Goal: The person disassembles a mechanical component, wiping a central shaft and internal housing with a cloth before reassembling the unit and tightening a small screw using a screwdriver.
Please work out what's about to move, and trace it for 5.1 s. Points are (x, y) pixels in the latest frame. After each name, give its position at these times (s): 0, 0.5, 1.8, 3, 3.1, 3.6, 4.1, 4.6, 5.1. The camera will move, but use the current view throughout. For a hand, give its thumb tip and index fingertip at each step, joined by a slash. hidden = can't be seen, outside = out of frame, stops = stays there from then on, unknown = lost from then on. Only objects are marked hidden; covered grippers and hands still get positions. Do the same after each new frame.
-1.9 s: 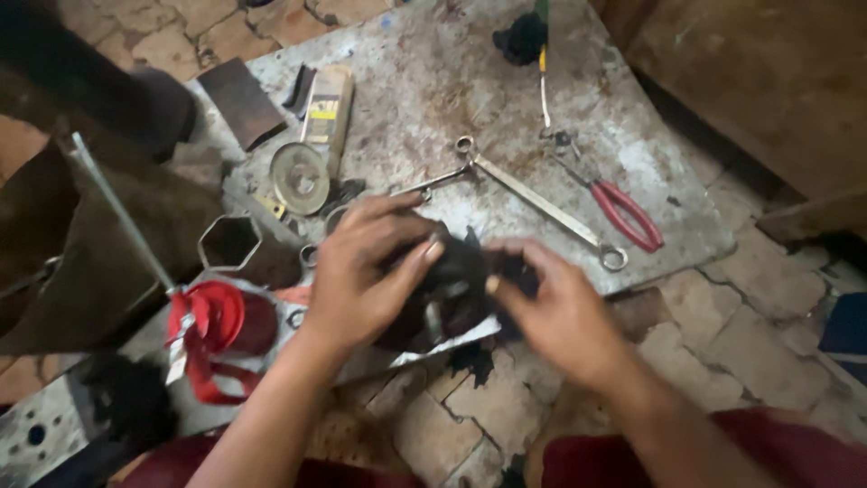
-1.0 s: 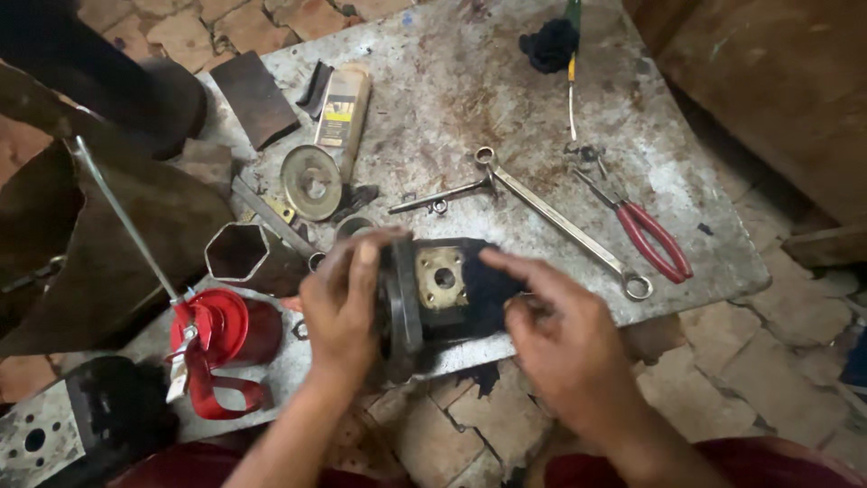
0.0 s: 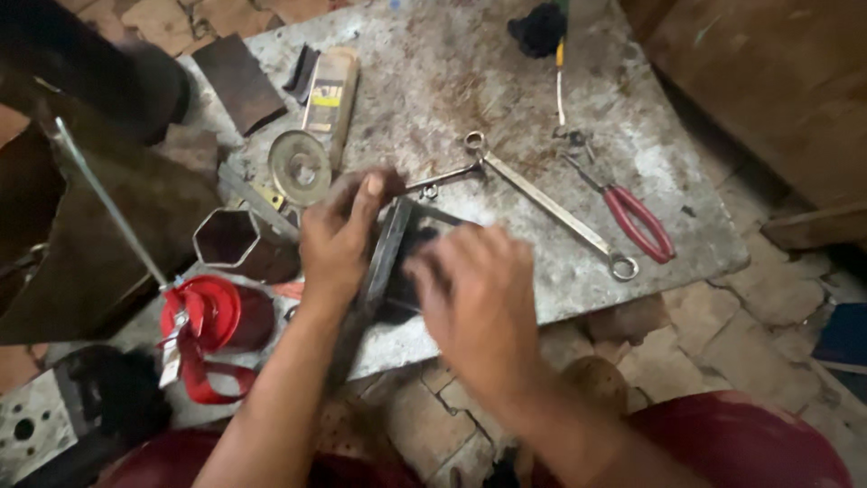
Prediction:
metal hydraulic pump with round flange and shaft: (404, 260) (421, 266) (421, 266) (422, 267) (419, 259) (398, 330) (376, 336) (385, 328) (380, 349)
dark blue wiping cloth: (417, 260) (493, 175) (264, 475) (475, 250) (466, 245) (434, 385) (389, 379) (342, 392) (463, 285)
left hand: (373, 183)/(388, 178) (44, 190)/(262, 95) (316, 208)/(452, 162) (373, 229)/(361, 188) (372, 235)/(369, 194) (376, 394)/(334, 323) (361, 387)/(342, 305) (356, 415)/(342, 327) (330, 419)/(296, 315)
right hand: (415, 259)/(430, 254) (513, 153)/(514, 156) outside/(276, 466) (489, 220)/(495, 202) (470, 237)/(478, 227) (443, 397)/(442, 380) (409, 352)/(412, 330) (374, 413)/(349, 381) (468, 287)/(456, 266)

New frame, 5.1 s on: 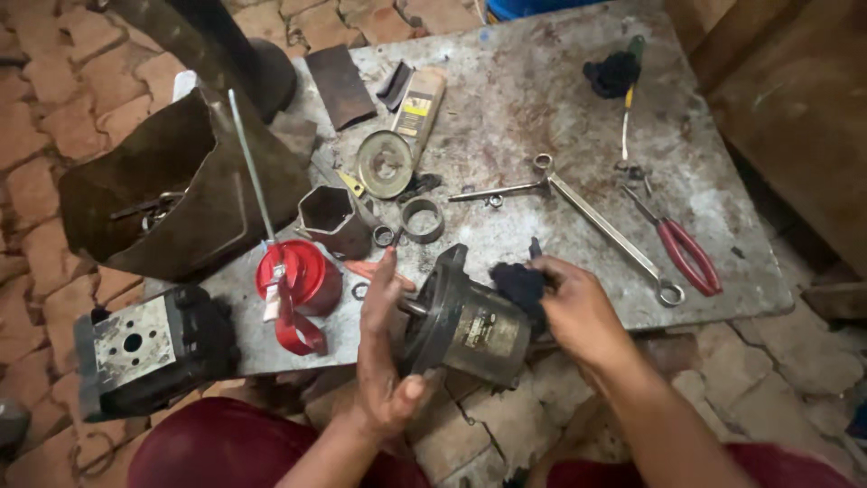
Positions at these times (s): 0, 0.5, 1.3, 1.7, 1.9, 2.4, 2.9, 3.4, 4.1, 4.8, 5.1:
metal hydraulic pump with round flange and shaft: (463, 323) (464, 326) (469, 270) (469, 267) (470, 269) (479, 262) (481, 262) (474, 269) (498, 351) (494, 309) (492, 303)
dark blue wiping cloth: (520, 289) (534, 298) (531, 308) (532, 299) (582, 253) (404, 357) (406, 341) (568, 293) (578, 344) (513, 231) (513, 231)
steel engine valve: (500, 191) (500, 191) (500, 191) (500, 191) (500, 191) (500, 191) (500, 191) (500, 191) (500, 191) (498, 180) (528, 135)
left hand: (421, 372)/(398, 278) (398, 290)/(404, 262) (431, 297)/(401, 246) (392, 257)/(407, 237) (391, 255)/(421, 238) (397, 254)/(407, 240) (402, 238)/(435, 234) (403, 249)/(427, 231) (418, 333)/(448, 320) (420, 278)/(449, 285) (424, 271)/(448, 289)
right hand: (526, 291)/(516, 270) (540, 285)/(543, 278) (530, 251)/(513, 249) (546, 248)/(527, 255) (644, 203)/(602, 218) (447, 413)/(411, 367) (428, 389)/(415, 350) (554, 272)/(560, 274) (572, 319)/(573, 327) (517, 194)/(514, 156) (539, 151)/(534, 131)

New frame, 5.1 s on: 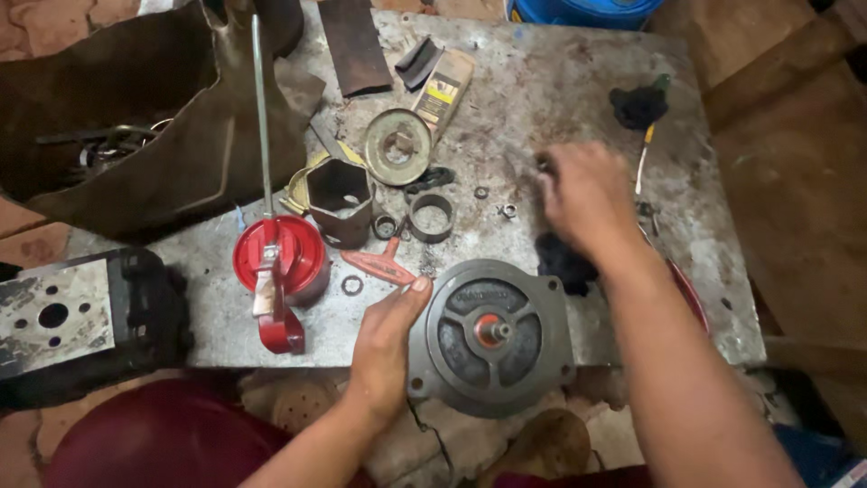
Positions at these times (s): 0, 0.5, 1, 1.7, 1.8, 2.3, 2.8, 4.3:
steel engine valve: (545, 164) (485, 69) stops
small silver hex nut: (508, 211) (508, 211) (508, 211) (508, 211) (508, 211) (508, 211) (534, 218) (558, 268)
small dark washer: (481, 192) (483, 193) (517, 311) (491, 349) hidden hidden hidden hidden
right hand: (546, 181)/(544, 160) (489, 196)/(494, 176) (535, 322)/(526, 294) (506, 372)/(498, 326) (530, 338)/(524, 295) (519, 229)/(523, 200) (540, 234)/(546, 215) (560, 265)/(564, 257)

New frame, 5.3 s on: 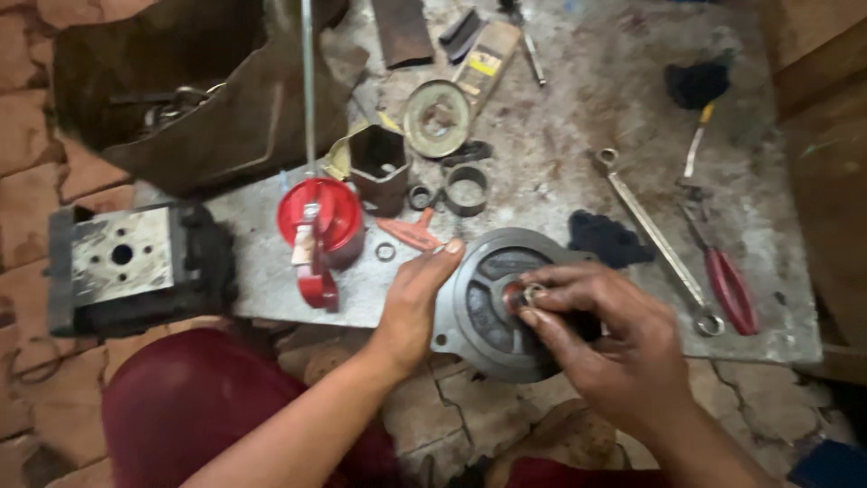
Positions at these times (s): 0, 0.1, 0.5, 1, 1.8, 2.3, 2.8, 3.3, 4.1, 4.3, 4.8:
metal hydraulic pump with round flange and shaft: (509, 304) (505, 304) (562, 298) (504, 291) (483, 300) (489, 313) (500, 315) stops
small silver hex nut: (534, 293) (530, 294) (526, 289) (521, 283) (518, 293) (539, 314) (537, 314) (538, 319) (537, 314) (549, 325) (542, 312)
left hand: (450, 272)/(460, 254) (450, 270)/(460, 259) (524, 242)/(535, 248) (446, 247)/(469, 249) (422, 266)/(447, 265) (449, 262)/(462, 242) (441, 266)/(464, 268) (443, 275)/(461, 271) (449, 269)/(475, 272) (445, 272)/(470, 274) (443, 274)/(462, 272)
right hand: (534, 317)/(541, 304) (533, 318)/(540, 301) (498, 284)/(504, 271) (522, 298)/(533, 290) (527, 314)/(521, 282) (536, 339)/(543, 306) (525, 338)/(527, 306) (524, 343)/(532, 314) (520, 338)/(540, 302) (553, 348)/(537, 314) (531, 335)/(537, 304)

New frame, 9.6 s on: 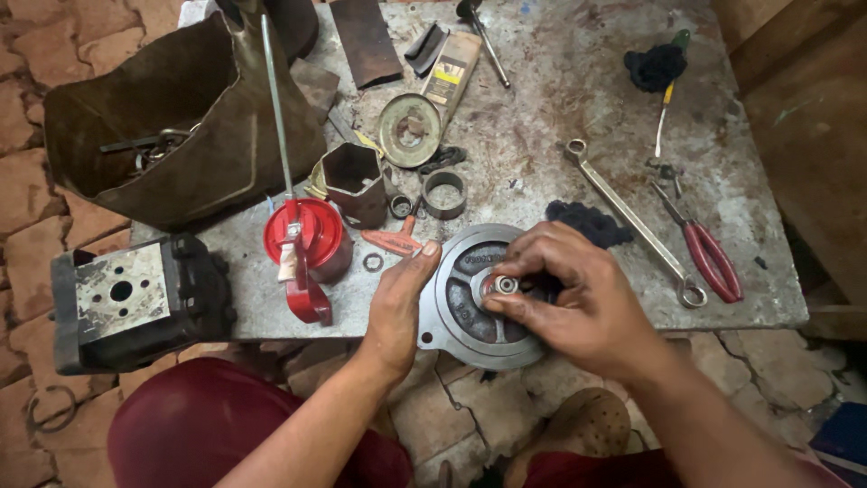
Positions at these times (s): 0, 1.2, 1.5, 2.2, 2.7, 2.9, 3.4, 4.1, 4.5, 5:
left hand: (425, 253)/(458, 259) (420, 253)/(452, 256) (420, 253)/(451, 254) (422, 253)/(450, 256) (419, 254)/(449, 255) (419, 252)/(450, 254) (416, 255)/(444, 257) stops
right hand: (493, 308)/(503, 280) (486, 311)/(504, 280) (493, 309)/(494, 284) (499, 305)/(505, 276) (501, 308)/(496, 275) (492, 304)/(506, 279) (494, 307)/(490, 279) (475, 302)/(503, 278) (485, 303)/(506, 282) (492, 308)/(493, 277)

